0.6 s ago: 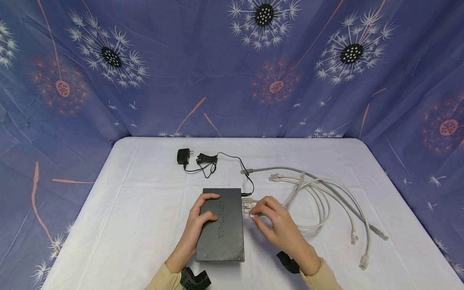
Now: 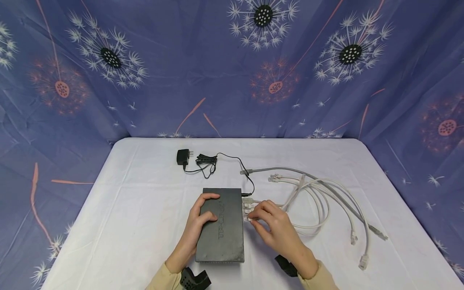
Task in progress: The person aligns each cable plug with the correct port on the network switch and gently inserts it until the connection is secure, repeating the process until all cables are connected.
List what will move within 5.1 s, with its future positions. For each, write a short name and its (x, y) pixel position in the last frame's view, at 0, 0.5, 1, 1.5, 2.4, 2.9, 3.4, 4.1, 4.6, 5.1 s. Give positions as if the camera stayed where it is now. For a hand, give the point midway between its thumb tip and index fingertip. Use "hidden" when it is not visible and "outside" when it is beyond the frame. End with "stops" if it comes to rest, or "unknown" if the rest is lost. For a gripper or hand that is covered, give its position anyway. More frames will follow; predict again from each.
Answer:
left hand: (222, 208) (222, 209) (219, 207) (217, 206) (217, 205) (217, 204) (215, 206) stops
right hand: (253, 220) (253, 220) (249, 217) (245, 216) (245, 215) (246, 216) (265, 208) (289, 202) (297, 204) (299, 206)

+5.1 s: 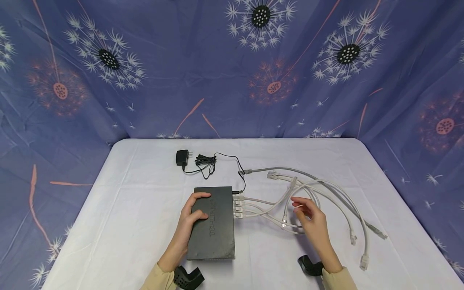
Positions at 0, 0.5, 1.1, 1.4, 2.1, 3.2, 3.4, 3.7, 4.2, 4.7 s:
white ethernet cable: (333, 184) (333, 184) (331, 185) (331, 185) (331, 185) (330, 190) (329, 192) (328, 199) (327, 204) (326, 208)
right hand: (298, 206) (291, 209) (290, 213) (294, 212) (295, 211) (295, 207) (295, 207) (292, 211) (290, 211) (284, 213)

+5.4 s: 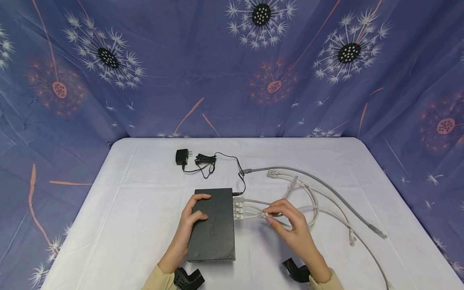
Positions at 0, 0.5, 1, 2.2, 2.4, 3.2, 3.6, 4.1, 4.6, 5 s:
white ethernet cable: (325, 212) (323, 220) (322, 222) (321, 224) (321, 224) (320, 227) (320, 228) (319, 229) (296, 225) (296, 225)
right hand: (270, 218) (258, 226) (255, 227) (251, 225) (252, 225) (252, 224) (250, 226) (249, 226) (259, 211) (267, 201)

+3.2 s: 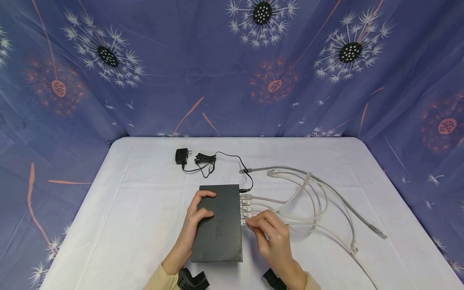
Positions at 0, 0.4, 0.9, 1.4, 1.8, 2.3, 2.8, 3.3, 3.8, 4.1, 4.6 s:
white ethernet cable: (321, 227) (321, 229) (320, 230) (294, 225) stops
right hand: (252, 224) (250, 226) (249, 226) (260, 211) (267, 201) (270, 191) (271, 180) (270, 171) (269, 164) (267, 163) (264, 163)

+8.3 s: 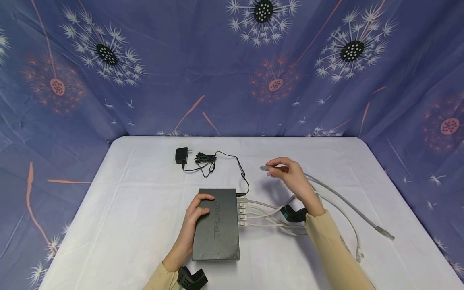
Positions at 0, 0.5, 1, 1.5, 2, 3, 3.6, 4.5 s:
dark gray network switch: (217, 224) (217, 224) (217, 222) (216, 219) (217, 217) stops
gray ethernet cable: (334, 191) (335, 192) (339, 194) (337, 200) (334, 203) (332, 210) (334, 217) (334, 220)
left hand: (215, 204) (215, 204) (215, 203) (214, 199) (215, 198) stops
right hand: (272, 167) (274, 169) (277, 171) (276, 178) (272, 190) (263, 208) (260, 218) (254, 221)

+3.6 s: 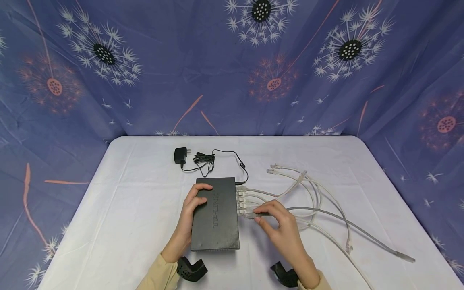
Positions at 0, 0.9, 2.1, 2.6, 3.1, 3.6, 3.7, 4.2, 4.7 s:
right hand: (259, 217) (253, 220) (252, 224) (252, 224) (252, 223) (251, 222) (251, 222) (254, 219) (258, 220)

